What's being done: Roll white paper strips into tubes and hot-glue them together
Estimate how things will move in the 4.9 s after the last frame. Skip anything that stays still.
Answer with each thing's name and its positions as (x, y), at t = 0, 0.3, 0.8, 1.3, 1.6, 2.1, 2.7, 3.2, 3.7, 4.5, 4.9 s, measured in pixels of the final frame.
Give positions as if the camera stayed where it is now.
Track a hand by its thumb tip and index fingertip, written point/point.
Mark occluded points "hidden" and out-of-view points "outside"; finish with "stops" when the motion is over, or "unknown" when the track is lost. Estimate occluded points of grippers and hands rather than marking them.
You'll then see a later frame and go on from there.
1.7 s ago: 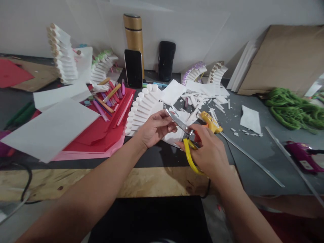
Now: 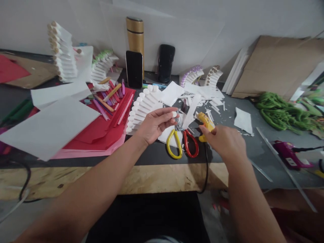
yellow hot glue gun: (206, 124) (208, 125) (222, 118) (220, 103) (220, 104) (205, 116) stops
rolled white paper tube: (174, 114) (178, 122) (179, 123) (173, 113) (173, 114) (172, 113) stops
left hand: (174, 115)/(176, 110) (179, 122)/(181, 118) (180, 123)/(181, 120) (171, 115)/(174, 109) (172, 116)/(174, 111) (169, 114)/(172, 111) (170, 114)/(173, 110) (170, 113)/(172, 110) stops
right hand: (202, 127)/(211, 140) (206, 132)/(208, 142) (213, 128)/(215, 126) (207, 113)/(210, 107) (207, 115)/(210, 108) (201, 119)/(197, 130) (198, 120)/(196, 131) (197, 121)/(195, 132) (197, 120)/(198, 134) stops

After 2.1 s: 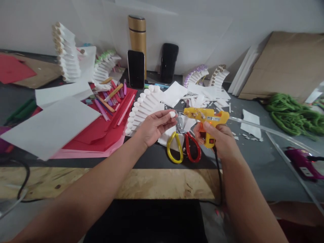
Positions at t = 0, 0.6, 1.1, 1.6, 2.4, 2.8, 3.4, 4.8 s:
yellow hot glue gun: (208, 119) (205, 120) (205, 121) (206, 121) (206, 121) (206, 121) (213, 115) (202, 113)
left hand: (170, 116)/(173, 112) (171, 116)/(174, 112) (171, 115)/(173, 112) (170, 115)/(172, 112) (171, 117)/(173, 113) (170, 116)/(171, 112) (170, 115)/(170, 113) (177, 114)/(175, 114)
right hand: (204, 123)/(199, 133) (201, 123)/(198, 135) (199, 124)/(197, 135) (200, 124)/(200, 138) (200, 124)/(201, 139) (199, 125)/(201, 139) (211, 115)/(204, 128) (177, 121)/(180, 116)

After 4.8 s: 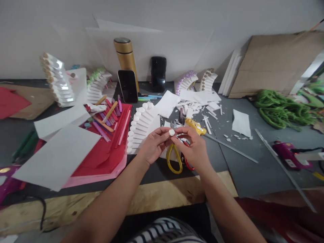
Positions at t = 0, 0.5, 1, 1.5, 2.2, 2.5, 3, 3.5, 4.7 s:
rolled white paper tube: (172, 133) (172, 132) (168, 135) (165, 129) (164, 124) (158, 112) (150, 110) stops
left hand: (172, 134)/(171, 131) (173, 134)/(172, 133) (167, 129)/(167, 133) (162, 128)/(163, 130) (163, 127)/(166, 136) (130, 102)/(133, 103) (142, 101)/(143, 104) (142, 103)/(144, 105) (146, 106)/(146, 102)
right hand: (173, 139)/(175, 133) (175, 136)/(173, 134) (172, 136)/(174, 131) (167, 130)/(165, 128) (167, 119)/(170, 117) (159, 114)/(160, 111) (153, 112)/(154, 109) (152, 113)/(153, 109) (152, 113)/(154, 113)

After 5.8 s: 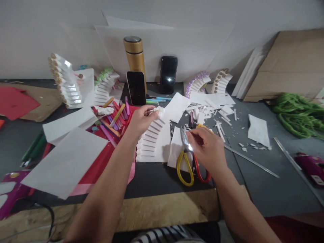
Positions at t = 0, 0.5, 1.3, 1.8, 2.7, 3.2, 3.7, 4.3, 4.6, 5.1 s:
scissors with yellow and red handles: (191, 157) (191, 157) (191, 157) (191, 157) (196, 151) (196, 153) (200, 177) stops
white paper sheet: (177, 149) (177, 149) (177, 149) (179, 146) (172, 153) (179, 164) (181, 167) (186, 141) (183, 139) (185, 148)
left hand: (159, 111)/(156, 108) (159, 111)/(155, 107) (180, 137)/(177, 141) (175, 147)/(175, 137) (170, 145)/(173, 137) (177, 158)/(180, 155) (178, 160)/(179, 152) (176, 150)/(188, 141) (171, 141)/(170, 139) (171, 140)/(171, 140)
right hand: (189, 134)/(190, 138) (190, 135)/(190, 138) (200, 131)/(198, 132) (197, 139)/(196, 134) (196, 164)/(196, 152) (195, 165)/(193, 151) (193, 147)/(191, 131) (200, 144)/(193, 127) (197, 138)/(198, 136) (194, 142)/(192, 138)

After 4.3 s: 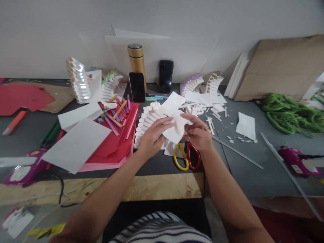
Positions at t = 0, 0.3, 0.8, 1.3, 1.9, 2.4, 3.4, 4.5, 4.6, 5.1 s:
white paper sheet: (175, 128) (172, 127) (175, 134) (176, 134) (177, 137) (178, 139) (179, 140) (181, 140) (181, 140) (179, 138)
left hand: (166, 135)/(175, 127) (162, 127)/(163, 127) (162, 126)/(164, 129) (162, 128)/(165, 127) (161, 130)/(165, 128) (161, 133)/(166, 130) (169, 135)/(168, 133) (167, 133)/(169, 129) stops
right hand: (187, 131)/(182, 117) (184, 126)/(186, 125) (182, 130)/(182, 127) (182, 130)/(179, 125) (182, 128)/(180, 126) (181, 130)/(177, 126) (179, 131)/(181, 133) (184, 133)/(180, 134) (183, 134)/(180, 134) (183, 134)/(182, 131)

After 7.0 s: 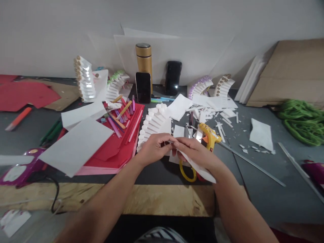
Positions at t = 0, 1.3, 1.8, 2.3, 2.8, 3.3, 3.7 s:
white paper sheet: (196, 166) (203, 166) (199, 162) (203, 161) (201, 165) (202, 164) (194, 163)
left hand: (175, 144)/(177, 146) (175, 149)/(174, 148) (184, 139)/(179, 145) (175, 141)/(172, 146) (178, 143)/(173, 149) (177, 144)/(174, 147) (176, 135)/(175, 147)
right hand: (174, 143)/(174, 152) (180, 148)/(186, 153) (186, 141)/(189, 144) (179, 141)/(181, 148) (180, 143)/(182, 150) (180, 142)/(186, 148) (182, 141)/(186, 148)

